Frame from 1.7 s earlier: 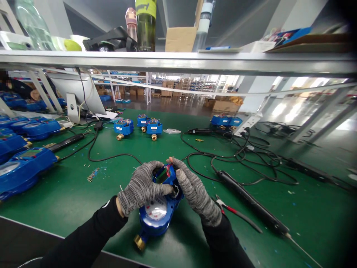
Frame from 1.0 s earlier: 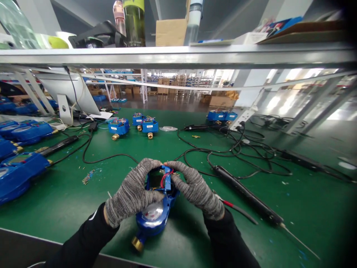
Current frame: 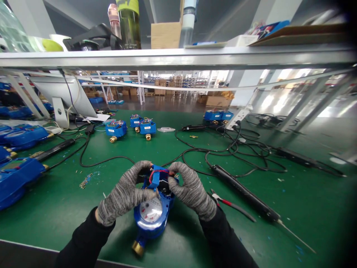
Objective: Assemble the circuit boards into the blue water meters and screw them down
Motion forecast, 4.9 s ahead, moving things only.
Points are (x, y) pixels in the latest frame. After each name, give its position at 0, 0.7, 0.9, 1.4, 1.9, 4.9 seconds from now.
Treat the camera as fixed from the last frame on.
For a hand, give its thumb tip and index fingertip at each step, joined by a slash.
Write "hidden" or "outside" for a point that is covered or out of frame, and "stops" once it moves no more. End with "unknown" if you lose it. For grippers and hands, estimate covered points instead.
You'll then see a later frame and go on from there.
green LCD circuit board in blue holder: (155, 176) (147, 171) (149, 168) (157, 168) (166, 173) (164, 168)
left hand: (154, 193)/(151, 166) (153, 183)/(142, 162) (152, 179)/(145, 160) (156, 177)/(157, 156) (162, 182)/(155, 159) (155, 169)/(161, 169)
right hand: (173, 177)/(170, 173) (165, 183)/(162, 178) (169, 175)/(169, 164) (171, 179)/(168, 177) (173, 171)/(169, 175) (178, 174)/(173, 165)

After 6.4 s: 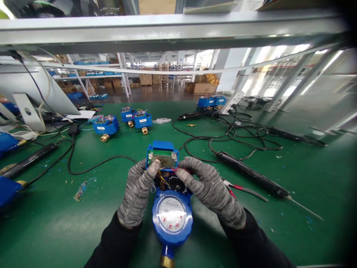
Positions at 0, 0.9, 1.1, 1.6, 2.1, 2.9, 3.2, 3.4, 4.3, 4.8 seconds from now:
green LCD circuit board in blue holder: (162, 158) (160, 161) (161, 162) (164, 165) (163, 165) (165, 165) (166, 165) (169, 167) (165, 165) (158, 162)
left hand: (161, 162)/(164, 154) (167, 167)/(167, 155) (172, 170)/(171, 160) (177, 175)/(174, 163) (176, 174)/(172, 163) (178, 175)/(174, 166) (179, 175)/(177, 165) (181, 178)/(180, 168) (171, 173)/(173, 166) (162, 166)/(162, 153)
right hand: (179, 171)/(178, 169) (178, 173)/(179, 175) (184, 174)/(182, 178) (186, 173)/(184, 174) (184, 175)/(184, 178) (185, 179)/(185, 177) (185, 180)/(187, 176) (191, 185)/(192, 180) (208, 194)/(203, 187) (183, 183)/(183, 180)

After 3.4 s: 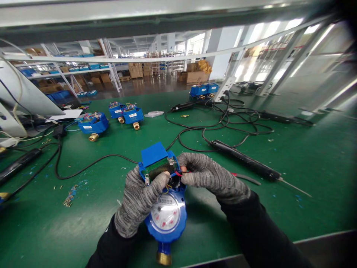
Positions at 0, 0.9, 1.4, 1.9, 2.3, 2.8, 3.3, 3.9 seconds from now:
green LCD circuit board in blue holder: (158, 163) (151, 162) (146, 159) (144, 156) (147, 156) (151, 161) (152, 158) (154, 163)
left hand: (171, 174)/(169, 163) (159, 170)/(162, 162) (149, 164)/(150, 149) (146, 161)/(145, 147) (150, 161)/(152, 152) (150, 165)/(155, 160) (156, 165)/(155, 153) (166, 175)/(166, 175)
right hand: (182, 180)/(184, 174) (198, 190)/(192, 182) (174, 179)/(173, 175) (171, 169)/(169, 169) (167, 173)/(170, 173) (175, 173)/(175, 172) (181, 168)/(181, 169) (180, 169)/(178, 166)

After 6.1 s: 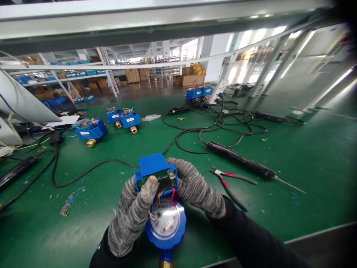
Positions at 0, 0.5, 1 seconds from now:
green LCD circuit board in blue holder: (156, 173) (154, 173) (140, 166)
left hand: (157, 180)/(157, 173) (150, 183)/(150, 172) (142, 172)/(142, 169)
right hand: (164, 173)/(162, 176) (162, 175)/(161, 175) (162, 182)/(168, 180)

